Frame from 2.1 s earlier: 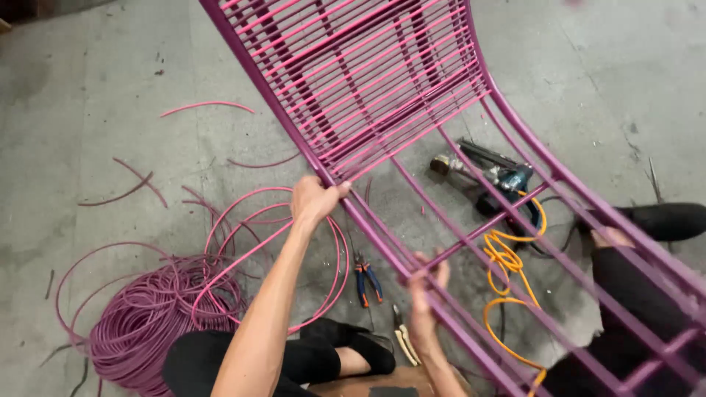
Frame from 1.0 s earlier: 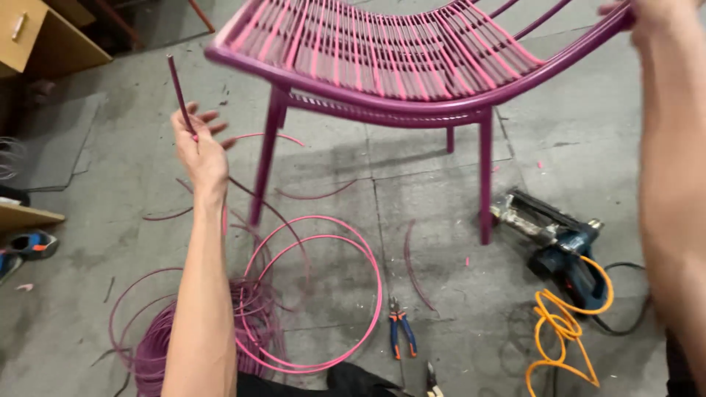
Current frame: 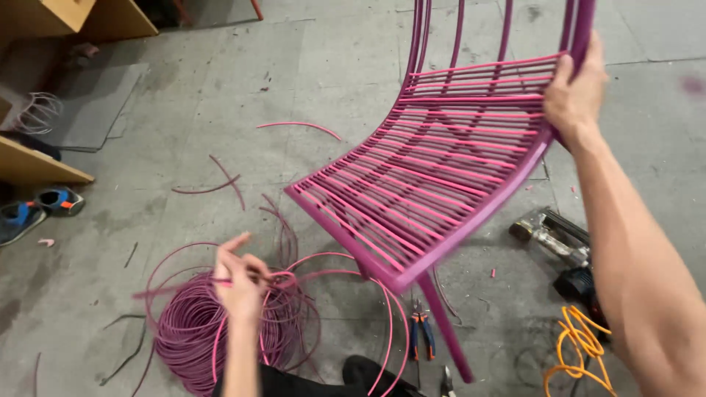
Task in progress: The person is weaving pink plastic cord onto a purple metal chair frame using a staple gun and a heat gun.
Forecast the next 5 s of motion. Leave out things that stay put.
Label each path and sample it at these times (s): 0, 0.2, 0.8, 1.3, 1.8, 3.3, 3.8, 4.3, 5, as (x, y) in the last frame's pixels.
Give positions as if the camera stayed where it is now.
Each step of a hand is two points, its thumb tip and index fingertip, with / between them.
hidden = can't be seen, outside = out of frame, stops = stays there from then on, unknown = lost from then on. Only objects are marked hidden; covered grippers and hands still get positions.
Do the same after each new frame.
purple metal chair with woven cord seat: (452, 149) (484, 168) (507, 213) (456, 209) (459, 228) (458, 143) (468, 182) (454, 231) (454, 231)
pink and purple cord strands: (259, 280) (187, 216) (323, 215) (292, 249) (337, 288) (327, 196) (339, 238) (321, 165) (339, 150)
orange air hose: (577, 342) (577, 342) (577, 342) (577, 342) (521, 380) (610, 340) stops
left hand: (227, 248)/(248, 236) (181, 209)/(188, 195) (395, 173)/(389, 174) (352, 184)/(344, 194) (473, 355)/(465, 298) (459, 262)/(492, 219) (469, 347)/(499, 308) (435, 141)/(437, 100) (438, 137)/(444, 116)
right hand: (568, 57)/(583, 26) (623, 66)/(642, 39) (616, 198)/(656, 180) (548, 189)/(584, 152) (505, 392)/(532, 390) unknown

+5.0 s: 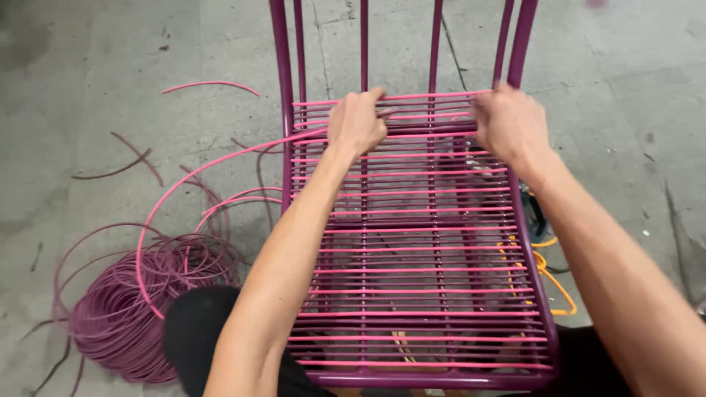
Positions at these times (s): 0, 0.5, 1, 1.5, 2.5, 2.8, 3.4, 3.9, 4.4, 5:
pink and purple cord strands: (281, 141) (266, 159) (264, 167) (261, 162) (295, 145) (305, 110) (335, 117) (345, 112) (348, 111) (345, 116)
worn gray pneumatic staple gun: (503, 180) (503, 180) (503, 180) (503, 180) (503, 180) (503, 180) (503, 180) (511, 174) (523, 165) (639, 250)
left hand: (377, 116)/(380, 94) (365, 142)/(378, 101) (391, 189)/(391, 172) (362, 113)/(368, 109) (396, 129)/(394, 129) (420, 113)/(423, 111) (454, 97)/(451, 101) (460, 95)/(459, 94) (465, 93)/(468, 87) (464, 97)/(463, 96)
right hand: (479, 122)/(490, 114) (470, 109)/(453, 98) (412, 97)/(412, 93) (388, 119)/(370, 108) (423, 134)/(422, 134) (453, 126)/(440, 133) (483, 93)/(472, 102) (515, 133)/(514, 134) (510, 199)/(519, 185) (541, 253)/(562, 242)

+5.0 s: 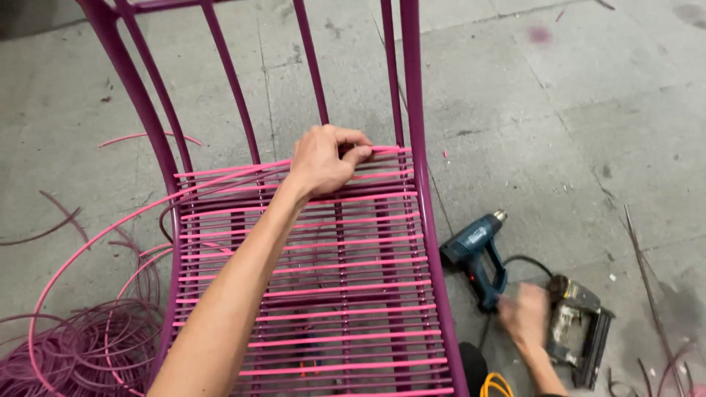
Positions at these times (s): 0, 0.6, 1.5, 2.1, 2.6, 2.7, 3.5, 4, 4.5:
pink and purple cord strands: (226, 179) (231, 172) (241, 174) (251, 173) (247, 175) (247, 173) (242, 179) (241, 168) (245, 166)
blue Bosch heat gun: (477, 254) (548, 211) (490, 229) (485, 215) (478, 214) (478, 213) (488, 210) (487, 212) (484, 214)
right hand: (502, 299)/(523, 287) (540, 238)/(534, 227) (472, 262)/(460, 229) (459, 235)/(459, 234) (456, 235)/(456, 243) (456, 234)/(456, 244) (460, 233)/(463, 238) (459, 236)/(459, 244) (455, 237)/(457, 246)

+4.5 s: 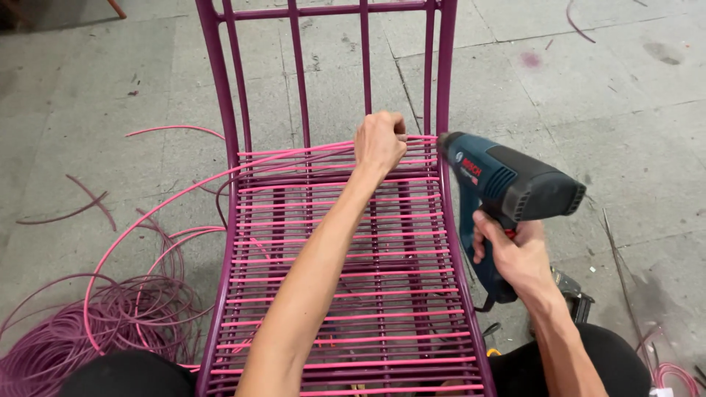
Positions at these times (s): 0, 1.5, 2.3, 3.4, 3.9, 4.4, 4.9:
pink and purple cord strands: (287, 156) (283, 157) (291, 155) (295, 165) (276, 165) (339, 122) (274, 157)
blue Bosch heat gun: (503, 194) (597, 141) (486, 256) stops
left hand: (401, 136)/(402, 133) (400, 140)/(402, 140) (404, 131)/(403, 129) (402, 163)/(406, 147) unknown
right hand: (477, 215)/(478, 223) (596, 177)/(574, 160) (491, 203)/(494, 194) (438, 163)/(430, 153) (640, 110)/(631, 118) (447, 166)/(463, 176) (458, 160)/(453, 174)

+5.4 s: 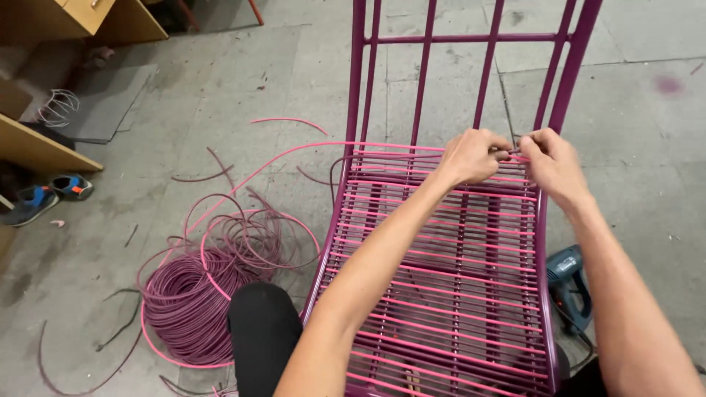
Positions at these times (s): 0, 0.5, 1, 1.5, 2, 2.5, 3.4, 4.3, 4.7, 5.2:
pink and purple cord strands: (381, 147) (387, 164) (396, 158) (403, 154) (402, 151) (396, 148) (407, 149) (414, 152) (404, 150) (403, 148)
worn gray pneumatic staple gun: (661, 346) (661, 346) (661, 346) (661, 346) (661, 346) (661, 346) (661, 346) (661, 346) (658, 364) (668, 232)
orange air hose: (579, 394) (579, 394) (579, 394) (579, 394) (579, 394) (579, 394) (579, 394) (579, 394) (579, 394) (600, 347)
left hand: (506, 157)/(511, 151) (509, 169)/(504, 162) (529, 165)/(528, 154) (525, 161)/(531, 153) (524, 164)/(530, 159) (521, 154)/(527, 150) (513, 150)/(518, 147) (519, 152)/(527, 146) (518, 148)/(525, 144) (517, 151)/(517, 150)
right hand: (525, 139)/(522, 147) (536, 157)/(527, 160) (547, 151)/(540, 157) (538, 160)/(533, 160) (544, 170)/(546, 168) (543, 158)/(538, 159) (547, 152)/(556, 145) (605, 186)/(597, 181) (617, 360)/(688, 361) (641, 257)/(656, 256)

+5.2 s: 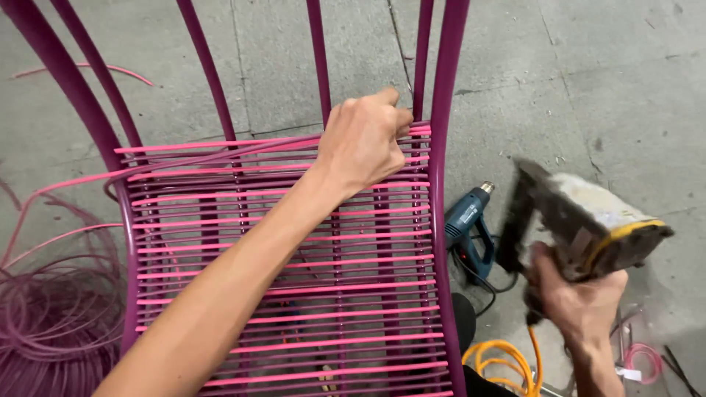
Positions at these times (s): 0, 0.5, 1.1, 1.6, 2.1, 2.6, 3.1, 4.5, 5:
pink and purple cord strands: (226, 154) (225, 156) (225, 158) (227, 158) (225, 154) (233, 146) (234, 148) (187, 151) (192, 160)
worn gray pneumatic staple gun: (574, 232) (497, 199) (479, 187) (480, 191) (469, 190) (402, 328) (339, 349) (352, 334) (352, 334)
orange air hose: (502, 364) (480, 338) (470, 327) (478, 331) (493, 349) outside outside (485, 374) (485, 374)
left hand: (396, 134)/(397, 131) (386, 141)/(388, 136) (390, 145)/(388, 134) (391, 144)/(391, 134) (393, 138)/(397, 130) (396, 118)/(397, 117) (391, 122)/(394, 121) (300, 143)/(310, 130) (296, 142)/(313, 135)
right hand: (542, 245)/(557, 238) (466, 234)/(477, 207) (458, 224)/(467, 193) (462, 227)/(465, 202) (458, 225)/(461, 226) (416, 370)/(393, 277) outside/(316, 334) (348, 135)/(340, 126) (365, 135)/(346, 125)

